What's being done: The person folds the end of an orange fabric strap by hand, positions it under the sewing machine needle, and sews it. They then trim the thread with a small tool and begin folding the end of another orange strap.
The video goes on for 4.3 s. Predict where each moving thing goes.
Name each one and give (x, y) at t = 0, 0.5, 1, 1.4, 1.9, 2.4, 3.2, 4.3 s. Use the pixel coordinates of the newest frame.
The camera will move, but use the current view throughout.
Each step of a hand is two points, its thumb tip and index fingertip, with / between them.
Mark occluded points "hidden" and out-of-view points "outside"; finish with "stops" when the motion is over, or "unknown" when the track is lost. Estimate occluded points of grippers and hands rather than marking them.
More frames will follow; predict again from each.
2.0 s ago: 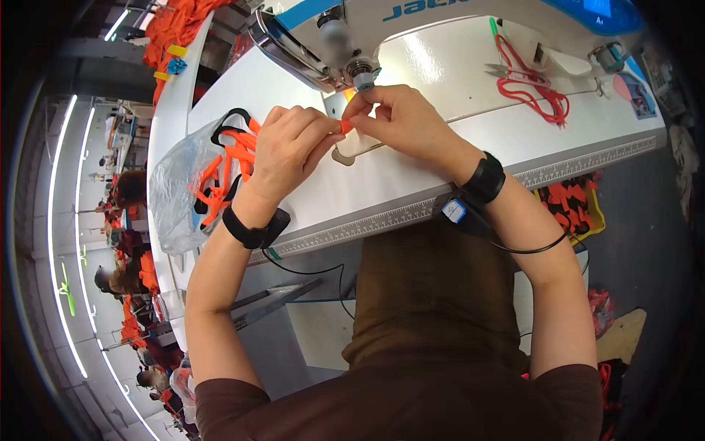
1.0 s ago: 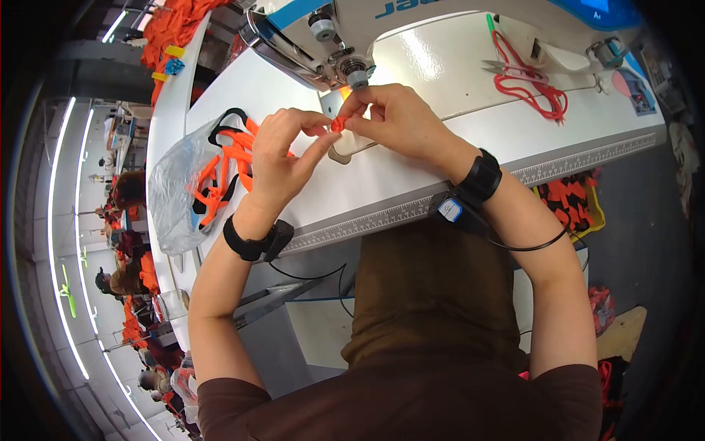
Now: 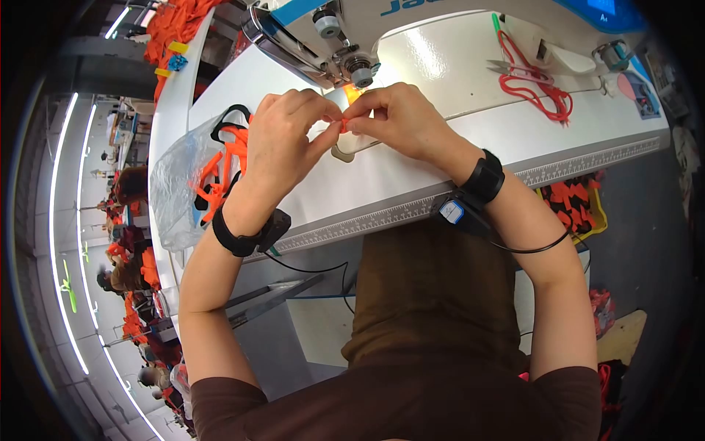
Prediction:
orange fabric strap: (345, 121) (342, 117) (343, 113) (346, 104) (338, 101) (343, 101) (344, 108) (343, 108)
left hand: (335, 121)/(332, 116) (333, 139)/(333, 125) (333, 127)/(329, 116) (333, 133)/(331, 124) (325, 129)/(331, 125) (336, 131)/(333, 122) stops

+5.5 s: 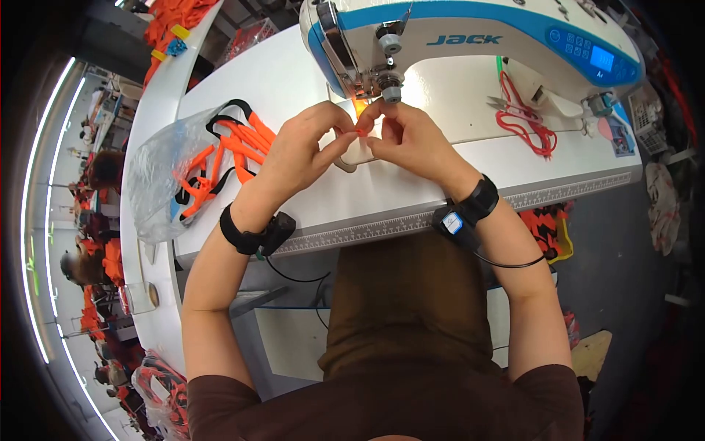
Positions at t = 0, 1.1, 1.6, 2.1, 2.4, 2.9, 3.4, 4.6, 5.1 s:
left hand: (350, 139)/(346, 131) (343, 122)/(349, 119) (351, 132)/(349, 127) (348, 131)/(344, 130) (348, 129)/(342, 130) (360, 146)/(351, 130) (356, 138)/(352, 128) (346, 131)/(347, 124) (351, 127)/(350, 123)

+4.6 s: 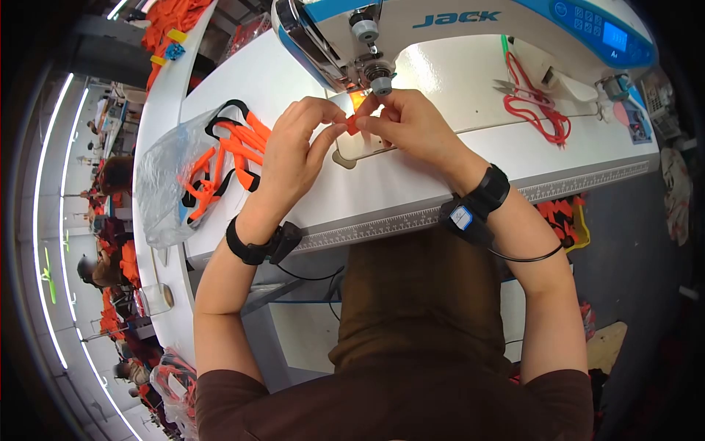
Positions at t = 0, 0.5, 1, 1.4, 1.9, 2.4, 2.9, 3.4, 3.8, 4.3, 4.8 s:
left hand: (339, 127)/(340, 120) (344, 122)/(344, 118) (346, 133)/(334, 119) (335, 137)/(334, 120) (346, 144)/(339, 132) (344, 139)/(338, 131) (340, 141)/(335, 134) (336, 142)/(335, 131) (344, 142)/(338, 130) (355, 168)/(359, 160) (349, 143)/(351, 126)
right hand: (361, 124)/(360, 124) (359, 126)/(359, 123) (356, 139)/(362, 132) (358, 139)/(359, 134) (357, 130)/(359, 127) (356, 129)/(358, 123) (357, 134)/(355, 124) (354, 137)/(354, 127) (358, 136)/(356, 128) (380, 161)/(378, 158) (383, 172)/(374, 163)

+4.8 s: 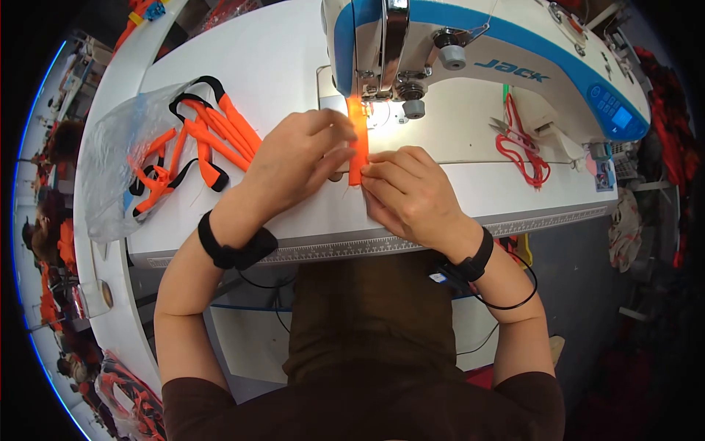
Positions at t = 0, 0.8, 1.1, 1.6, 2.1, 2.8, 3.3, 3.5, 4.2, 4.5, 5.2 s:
orange fabric strap: (358, 143) (358, 143) (357, 140) (358, 132) (357, 122) (355, 108) (354, 109) stops
left hand: (344, 155)/(350, 137) (354, 166)/(354, 123) (351, 163)/(353, 120) (353, 150)/(353, 108) (353, 135)/(348, 100) (349, 118)/(347, 91) (345, 109)/(344, 82) (346, 123)/(341, 102) (346, 118)/(345, 112) (347, 108)/(337, 101) (348, 105)/(348, 88)
right hand: (376, 193)/(371, 183) (376, 191)/(372, 186) (377, 186)/(369, 180) (382, 180)/(371, 169) (385, 167)/(369, 152) (387, 145)/(372, 131) (386, 139)/(373, 127) (390, 129)/(378, 122) (390, 130)/(382, 126) (392, 130)/(381, 125) (514, 138)/(512, 127)

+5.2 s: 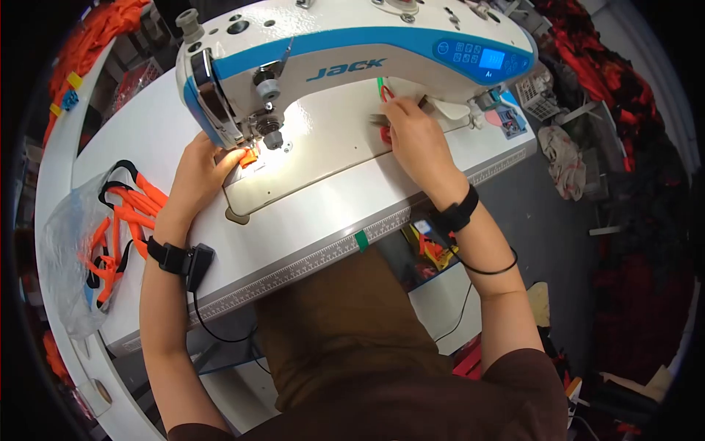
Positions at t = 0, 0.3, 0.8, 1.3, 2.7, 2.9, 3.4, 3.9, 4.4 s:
green-handled awl: (380, 85) (367, 99) (338, 134) (328, 171) hidden hidden hidden hidden hidden
left hand: (238, 152)/(235, 137) (239, 158)/(236, 147) (235, 159)/(234, 151) (240, 157)/(238, 149) stops
right hand: (393, 125)/(388, 116) (364, 79)/(366, 77) (327, 142)/(323, 132) (319, 175)/(309, 163) (282, 163)/(272, 161) stops

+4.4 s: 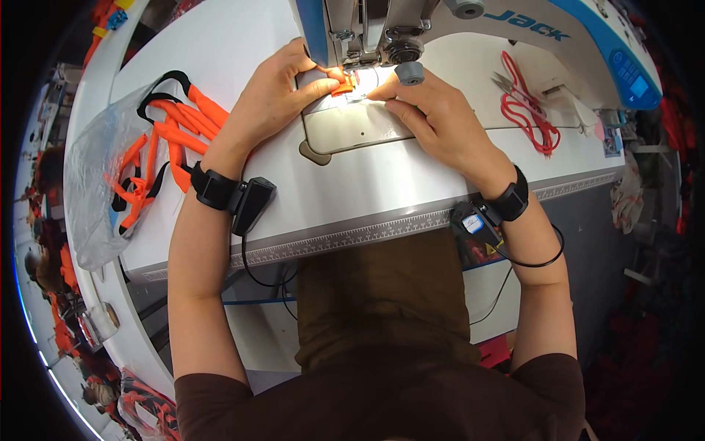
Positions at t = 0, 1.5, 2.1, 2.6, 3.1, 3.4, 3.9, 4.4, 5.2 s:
right hand: (391, 104)/(376, 96) (389, 103)/(373, 95) (391, 103)/(376, 96) (385, 104)/(374, 96) (387, 105)/(374, 96) (389, 106)/(379, 97) (376, 114)/(366, 102) (376, 109)/(348, 96) (358, 96)/(358, 88)

